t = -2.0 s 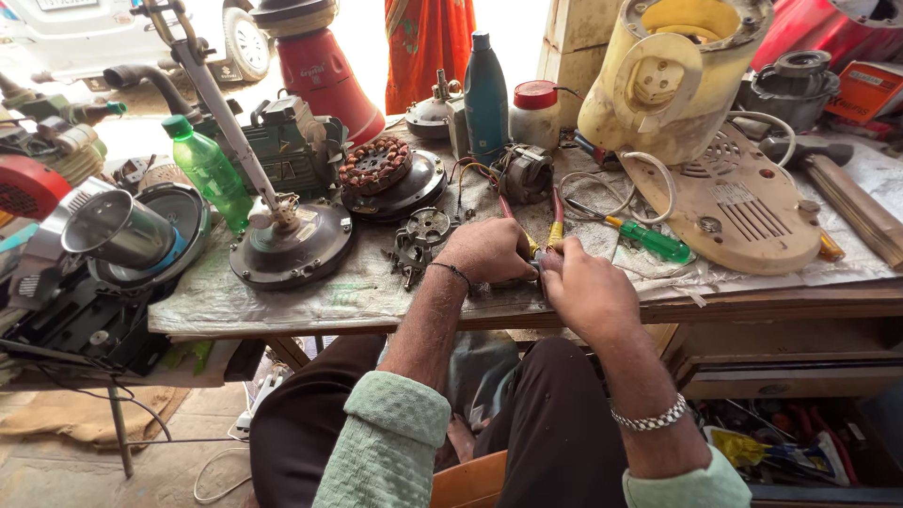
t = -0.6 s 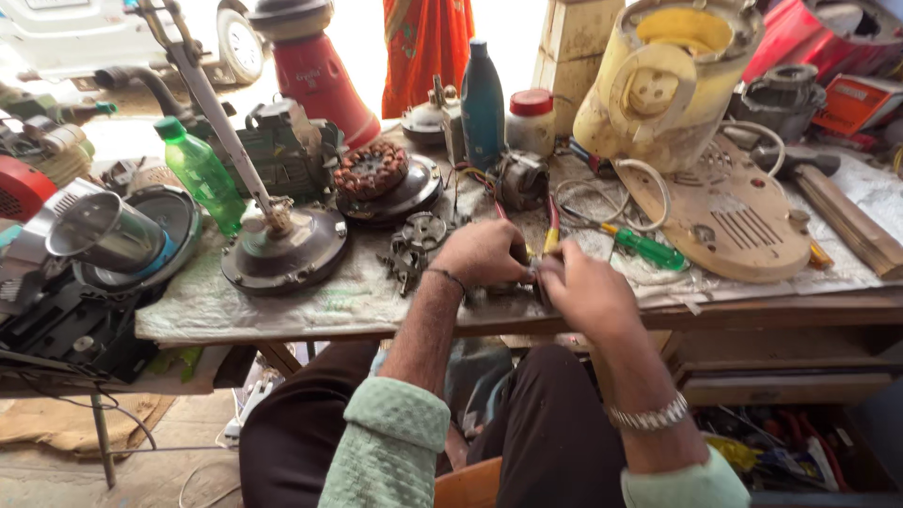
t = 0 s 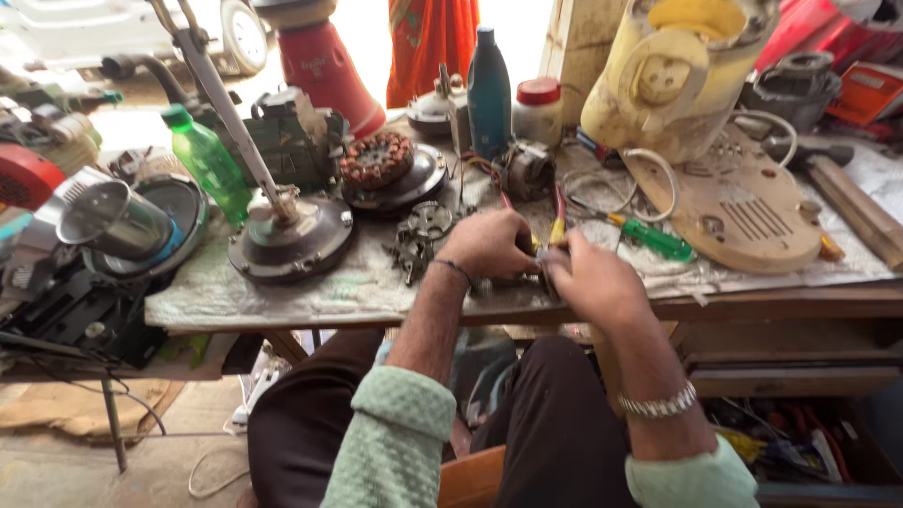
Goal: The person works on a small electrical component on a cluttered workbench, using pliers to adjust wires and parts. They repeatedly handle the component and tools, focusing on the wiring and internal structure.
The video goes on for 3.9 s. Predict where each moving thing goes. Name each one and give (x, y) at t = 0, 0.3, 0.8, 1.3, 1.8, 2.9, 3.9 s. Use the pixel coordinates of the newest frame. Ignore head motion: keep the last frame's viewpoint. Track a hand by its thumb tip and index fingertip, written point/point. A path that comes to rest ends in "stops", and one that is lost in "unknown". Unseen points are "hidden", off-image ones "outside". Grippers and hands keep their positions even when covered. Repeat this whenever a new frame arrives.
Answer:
small motor armature with shaft: (508, 265) (508, 266) (508, 267) (509, 265) (509, 261) (477, 258) (496, 262)
folded brown sandpaper piece: (555, 261) (552, 261) (614, 185) (555, 257) (565, 263) (583, 214) (586, 210)
left hand: (533, 271)/(520, 255) (533, 271)/(518, 256) (532, 273)/(519, 258) (532, 278)/(524, 254) (531, 276)/(524, 253) (505, 297)/(482, 250) (515, 302)/(493, 257)
right hand: (544, 261)/(562, 245) (546, 270)/(564, 252) (609, 184)/(625, 162) (551, 262)/(567, 238) (568, 250)/(575, 236) (588, 212)/(591, 214) (537, 260)/(534, 249)

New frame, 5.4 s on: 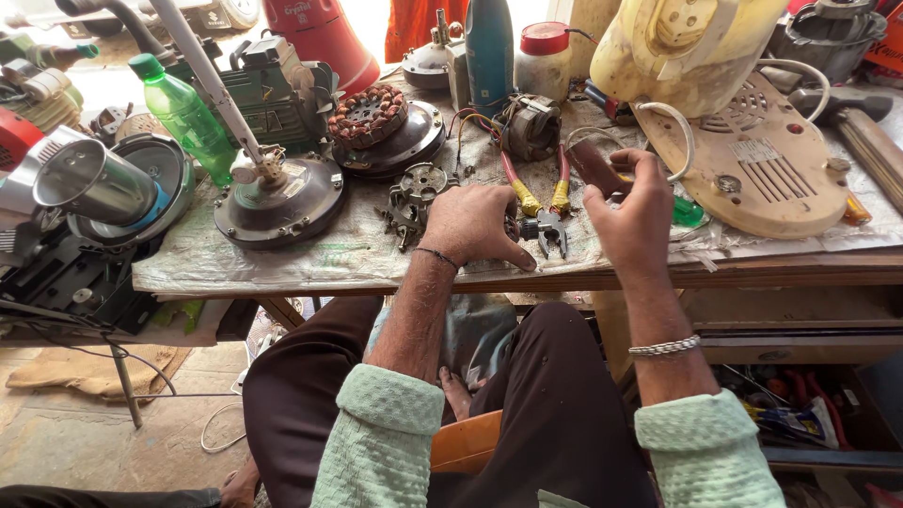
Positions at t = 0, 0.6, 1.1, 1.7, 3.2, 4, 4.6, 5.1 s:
folded brown sandpaper piece: (595, 168) (588, 170) (584, 170) (594, 198) (571, 213) (556, 221) (555, 212) (545, 211)
left hand: (526, 274)/(505, 215) (525, 277)/(502, 218) (529, 271)/(505, 218) (531, 256)/(513, 223) (520, 252)/(522, 219) stops
right hand: (592, 187)/(619, 158) (614, 166)/(608, 166) (595, 183)/(597, 169) (588, 198)/(579, 175) (569, 206)/(560, 184) (551, 209)/(549, 193) (543, 221)/(540, 203) (543, 213)/(538, 199)

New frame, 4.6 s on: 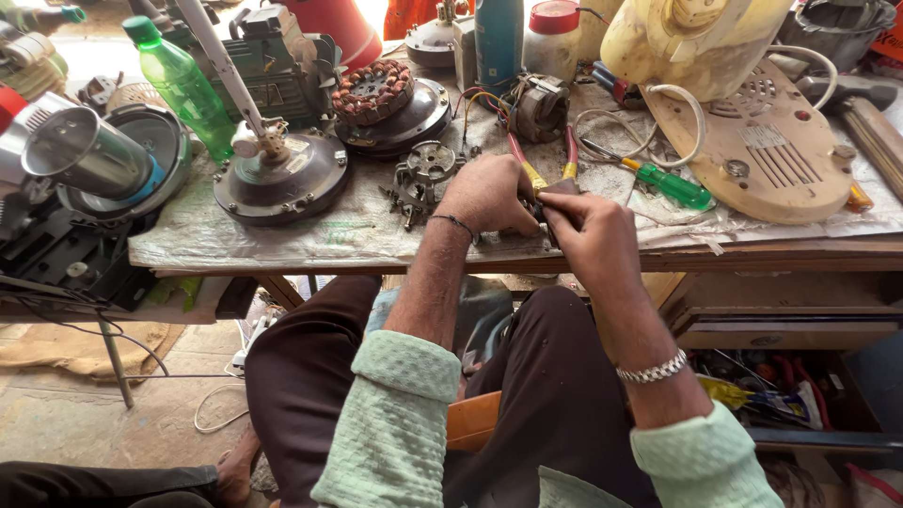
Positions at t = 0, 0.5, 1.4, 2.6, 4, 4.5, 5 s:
folded brown sandpaper piece: (559, 196) (548, 195) (547, 193) (542, 187) (545, 187) (543, 184) (545, 196)
left hand: (526, 231)/(526, 202) (525, 231)/(523, 204) (525, 228)/(515, 203) (523, 225)/(516, 190) (512, 221)/(506, 208) (514, 230)/(509, 199) (518, 230)/(504, 199)
right hand: (546, 204)/(544, 187) (546, 197)/(542, 183) (545, 193)/(543, 180) (535, 193)/(534, 179) (537, 188)/(532, 175) (536, 188)/(534, 175) (541, 198)/(537, 184)

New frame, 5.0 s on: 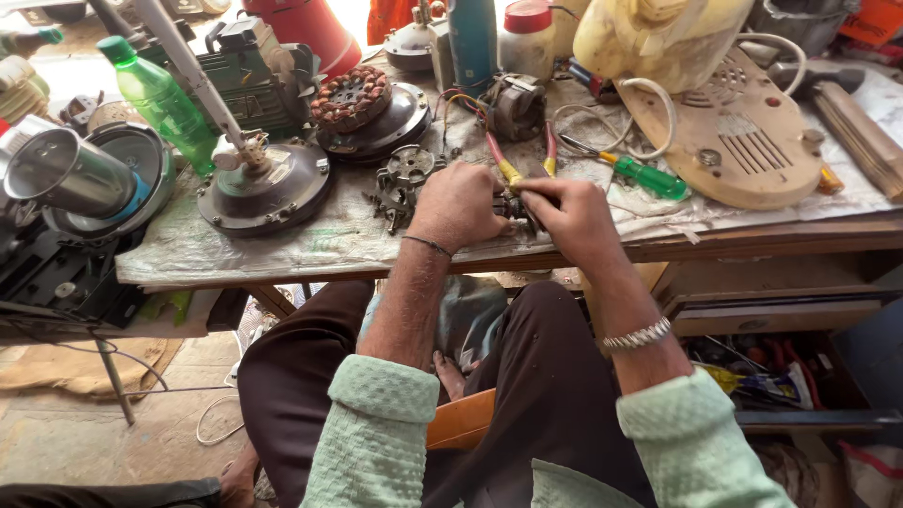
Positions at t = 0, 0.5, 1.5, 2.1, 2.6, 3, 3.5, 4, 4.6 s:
left hand: (505, 227)/(490, 198) (497, 221)/(485, 203) (511, 236)/(497, 189) (512, 229)/(504, 186) (505, 222)/(502, 193) (501, 222)/(501, 194) (502, 219)/(506, 185) stops

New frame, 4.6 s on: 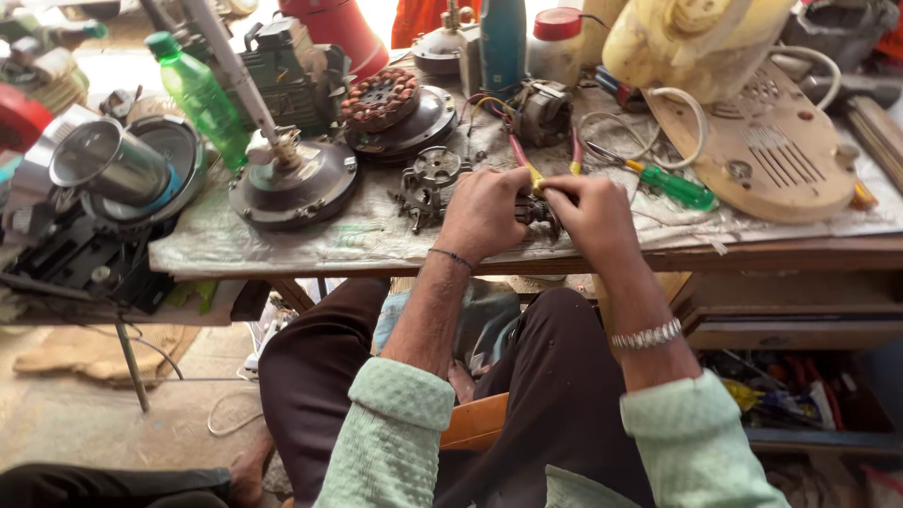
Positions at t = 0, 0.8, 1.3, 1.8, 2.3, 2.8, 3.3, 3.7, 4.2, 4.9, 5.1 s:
right hand: (547, 192)/(544, 178) (549, 200)/(545, 188) (545, 195)/(542, 183) (542, 201)/(539, 186) (550, 203)/(545, 189) (540, 190)/(539, 177) (543, 192)/(539, 178) (544, 193)/(543, 173) (547, 192)/(563, 167) (546, 190)/(558, 164) (545, 189)/(555, 165)

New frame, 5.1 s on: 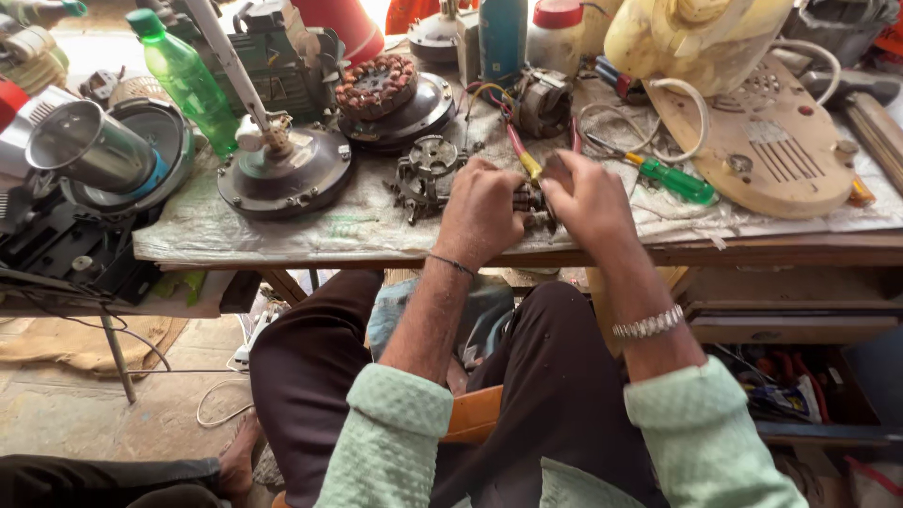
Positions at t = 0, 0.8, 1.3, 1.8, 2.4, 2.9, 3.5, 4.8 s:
folded brown sandpaper piece: (555, 171) (555, 168) (554, 161) (562, 154) (569, 165) (553, 170) stops
right hand: (542, 182)/(552, 157) (545, 179)/(559, 152) (544, 175)/(552, 151) (552, 159)/(549, 146) (565, 164)/(557, 146) (542, 178)/(546, 161) stops

